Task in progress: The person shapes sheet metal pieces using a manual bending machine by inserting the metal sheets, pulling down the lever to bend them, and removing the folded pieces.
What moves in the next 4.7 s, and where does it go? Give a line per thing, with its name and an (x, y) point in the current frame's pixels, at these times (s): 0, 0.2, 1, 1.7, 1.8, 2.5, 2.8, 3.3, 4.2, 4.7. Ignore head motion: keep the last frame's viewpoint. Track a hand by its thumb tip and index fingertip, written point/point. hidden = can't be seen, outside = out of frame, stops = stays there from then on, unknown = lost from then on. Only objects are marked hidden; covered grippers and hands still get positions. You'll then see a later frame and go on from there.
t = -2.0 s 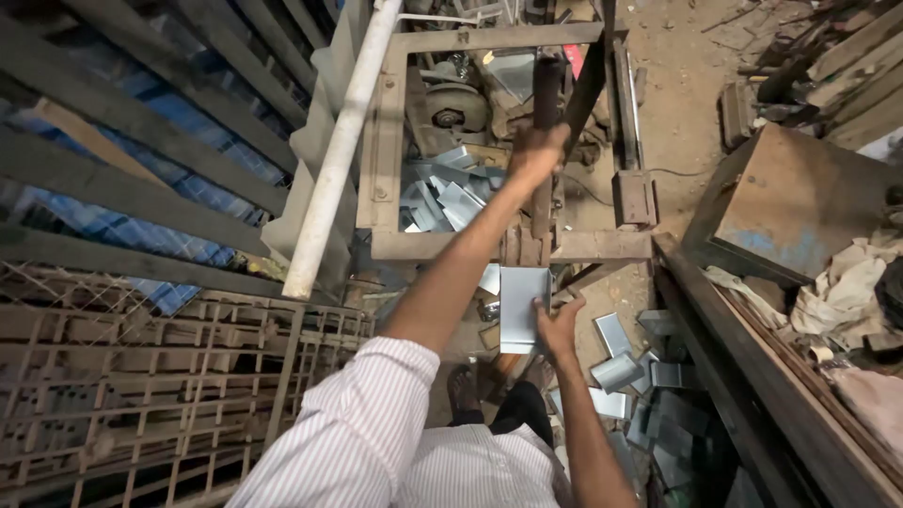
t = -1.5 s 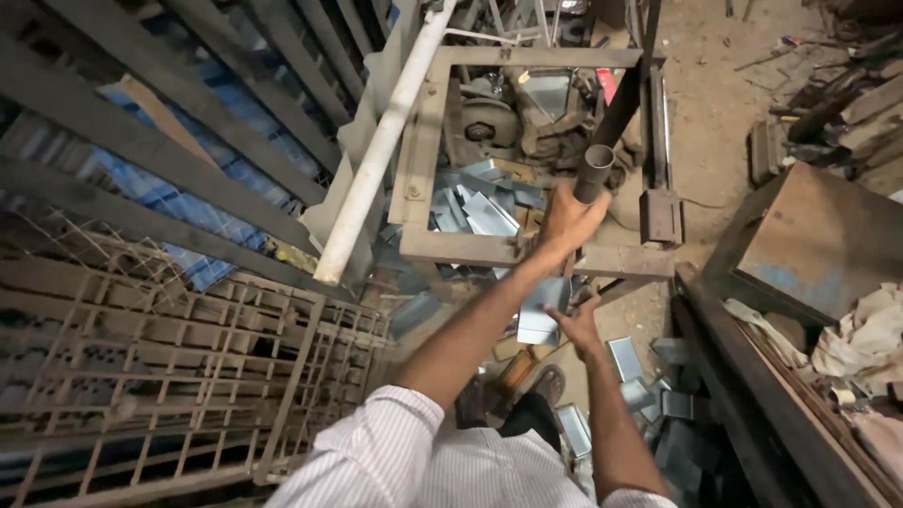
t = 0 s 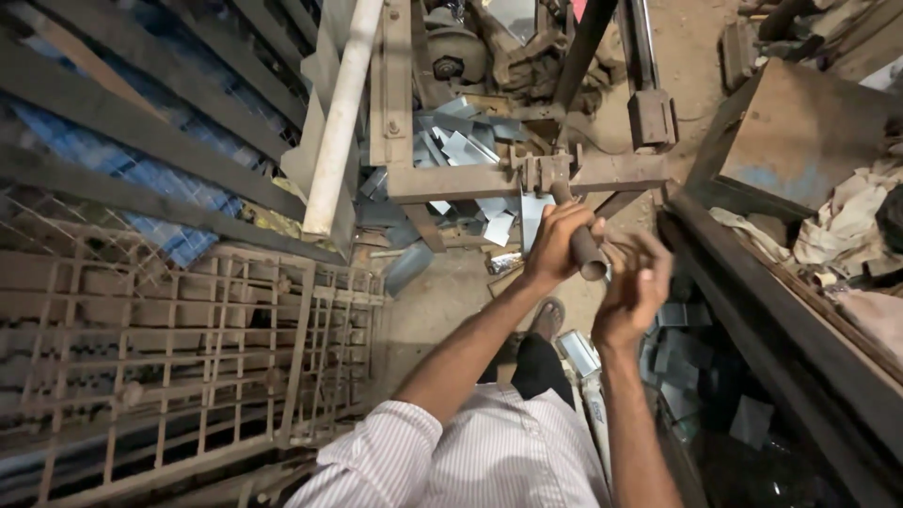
dark steel pipe lever: (577, 236) (575, 230) (583, 85) (575, 89) (579, 109) (567, 109) (570, 107) (575, 106) (578, 94) (575, 93)
folded galvanized metal sheet: (406, 268) (406, 268) (406, 268) (406, 268) (406, 268) (406, 268) (406, 268) (406, 268) (374, 332) (354, 325)
left hand: (602, 223)/(587, 231) (603, 223)/(586, 229) (610, 65)/(598, 71) (596, 82)/(580, 85) (609, 94)/(586, 92) (576, 100)/(579, 88) (578, 103)/(579, 88) (580, 103)/(581, 87) (370, 304)/(358, 284) (345, 298)/(339, 293)
right hand: (643, 268)/(629, 241) (581, 268)/(607, 239) (550, 255)/(543, 251) (643, 155)/(685, 115) (597, 117)/(655, 70) (564, 92)/(598, 83) (565, 91)/(601, 76) (568, 91)/(600, 69) (575, 86)/(600, 62) (571, 86)/(594, 65)

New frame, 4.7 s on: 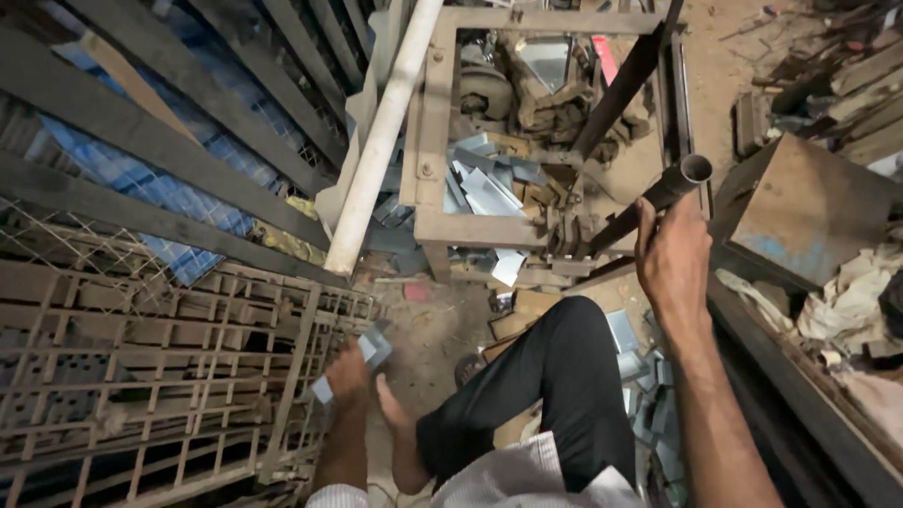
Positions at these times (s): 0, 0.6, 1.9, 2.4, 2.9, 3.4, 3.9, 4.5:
dark steel pipe lever: (646, 207) (652, 195) (643, 156) (647, 159) (644, 159) stops
folded galvanized metal sheet: (353, 365) (489, 329) (585, 338) (589, 334) (597, 338) (612, 343) (626, 340) (640, 349)
left hand: (355, 349)/(349, 344) (475, 309)/(476, 302) (566, 310)/(560, 296) (569, 297)/(562, 278) (565, 299)/(559, 281) (565, 294)/(559, 280) (563, 294)/(560, 294) (565, 294)/(559, 296)
right hand: (644, 201)/(668, 184) (653, 174)/(674, 160) (646, 124)/(666, 117) (648, 128)/(671, 121) (643, 131)/(672, 122) (635, 126)/(663, 114) (639, 133)/(660, 120) (637, 132)/(662, 124)

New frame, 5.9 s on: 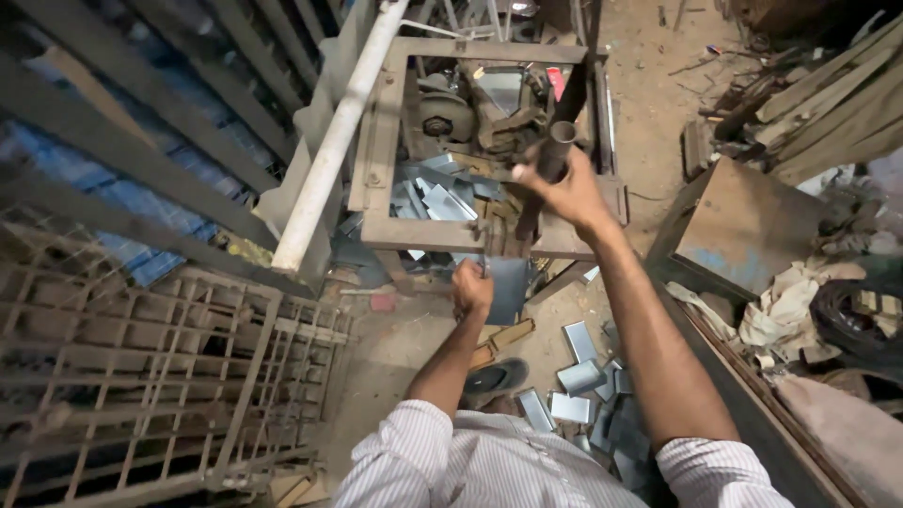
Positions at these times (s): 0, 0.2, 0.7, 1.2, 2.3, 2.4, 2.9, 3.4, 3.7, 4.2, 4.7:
dark steel pipe lever: (543, 181) (538, 190) (511, 287) (514, 299) (534, 257) (542, 207) (547, 161) (546, 153) (544, 159) stops
folded galvanized metal sheet: (505, 289) (488, 310) (447, 334) (447, 334) (447, 334) (455, 336) (511, 300) (506, 282) (505, 283) (526, 311) (542, 302)
left hand: (488, 268)/(480, 271) (489, 281)/(475, 274) (431, 291)/(430, 287) (497, 322)/(518, 275) (567, 259)/(560, 235) (572, 199)/(549, 191) (574, 123)/(563, 148) (573, 120)/(563, 146) (576, 121)/(565, 147) (572, 123)/(562, 146) (570, 126)/(563, 147)
right hand: (521, 174)/(534, 164) (578, 129)/(532, 166) (555, 295)/(516, 306) (566, 324)/(525, 318) (549, 316)/(535, 311) (551, 319)/(537, 314) (497, 304)/(514, 290) (491, 308)/(502, 300) (492, 310)/(497, 305) (559, 337)/(542, 334) (553, 343)/(555, 332)

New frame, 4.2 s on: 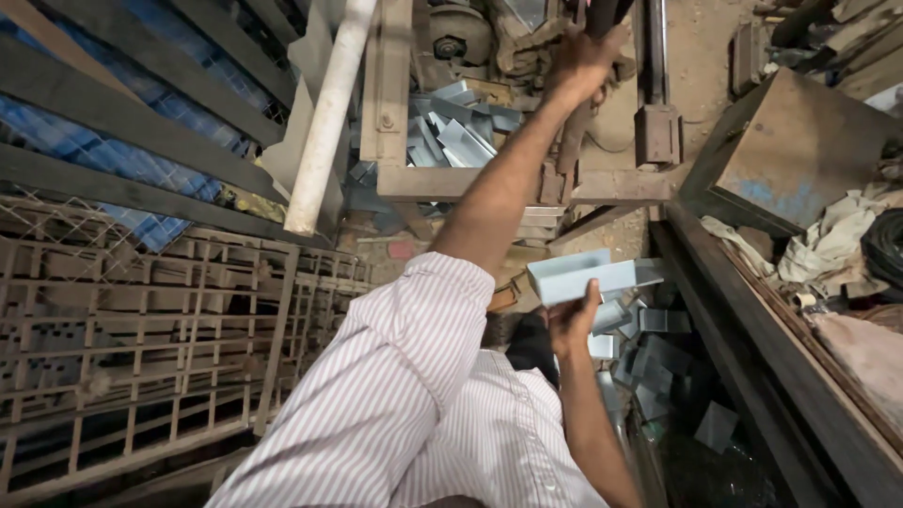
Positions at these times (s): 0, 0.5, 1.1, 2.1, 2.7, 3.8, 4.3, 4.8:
dark steel pipe lever: (583, 85) (585, 86) (582, 58) (580, 47) (581, 50) (583, 52) (575, 118) (559, 138)
folded galvanized metal sheet: (580, 278) (595, 265) (580, 260) (551, 256) (544, 249) (540, 249) (529, 243) (516, 258)
left hand: (625, 31)/(609, 61) (623, 35)/(611, 63) (615, 14)/(603, 52) outside/(599, 37) outside/(603, 35) (616, 8)/(602, 49) (608, 93)/(589, 102) (591, 122)/(576, 127)
right hand: (595, 279)/(576, 276) (588, 286)/(590, 273) (589, 267)/(582, 271) (564, 262)/(565, 257) (559, 240)/(557, 237) (556, 239)/(555, 238) (533, 245)/(567, 231) (631, 98)/(615, 96)

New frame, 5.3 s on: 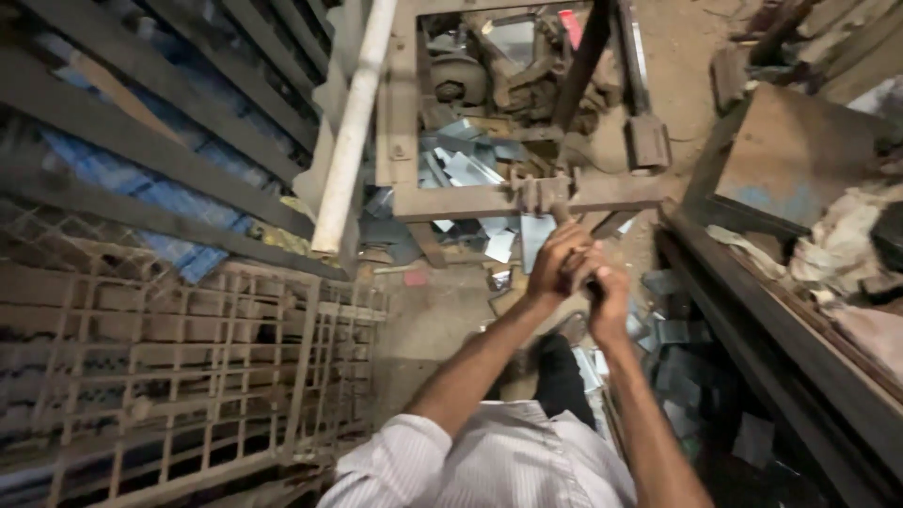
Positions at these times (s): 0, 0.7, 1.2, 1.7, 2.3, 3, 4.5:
dark steel pipe lever: (577, 251) (576, 226) (583, 120) (583, 86) (579, 86) (584, 108) (582, 100)
folded galvanized metal sheet: (536, 240) (531, 233) (548, 239) (637, 322) hidden hidden hidden
left hand: (599, 245)/(594, 242) (608, 224)/(598, 220) (604, 108)/(581, 100) (607, 70)/(597, 95) (601, 74)/(595, 78) (601, 103)/(593, 105) (603, 94)/(594, 107)
right hand: (603, 267)/(578, 285) (532, 273)/(536, 254) (553, 264)/(545, 258) (635, 351)/(637, 305) (613, 98)/(649, 51) (584, 85)/(603, 64) (573, 78)/(596, 66)

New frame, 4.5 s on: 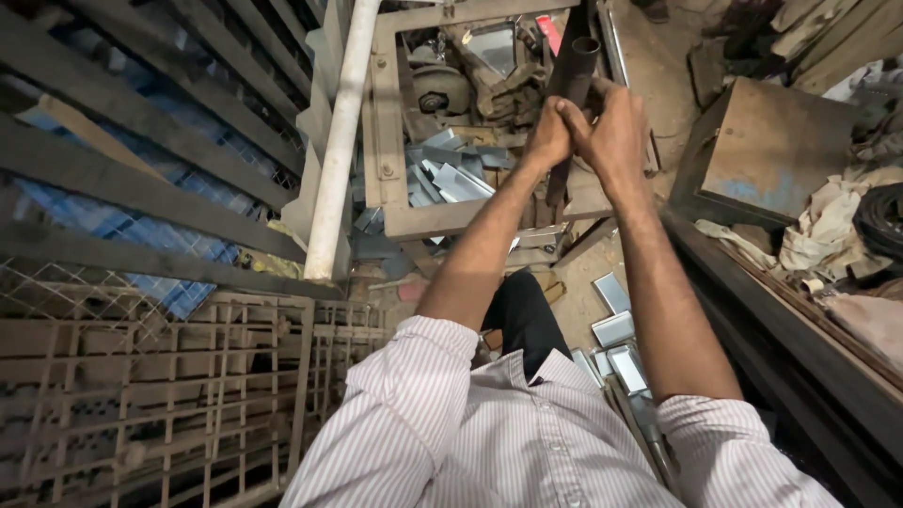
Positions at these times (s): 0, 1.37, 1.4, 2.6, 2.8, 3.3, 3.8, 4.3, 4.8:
dark steel pipe lever: (569, 120) (551, 110) (546, 110) (562, 120) (563, 122) (578, 115) (578, 113) (580, 112) (562, 125)
flanged galvanized metal sheet: hidden (391, 321) (386, 321) (440, 239) (442, 218) (451, 210) (446, 220) stops
left hand: (588, 111)/(580, 123) (400, 332)/(384, 337) (398, 335)/(383, 340) (422, 297)/(425, 289) (436, 262)/(440, 256) (442, 245)/(414, 230) (604, 81)/(599, 46) (598, 73)/(613, 43) (581, 86)/(601, 48)
right hand: (560, 103)/(582, 90) (543, 97)/(563, 77) (539, 96)/(564, 78) (556, 106)/(572, 92) (557, 108)/(582, 87) (569, 105)/(592, 84) (575, 189)/(588, 187) (474, 203)/(496, 189) (453, 207)/(478, 196)

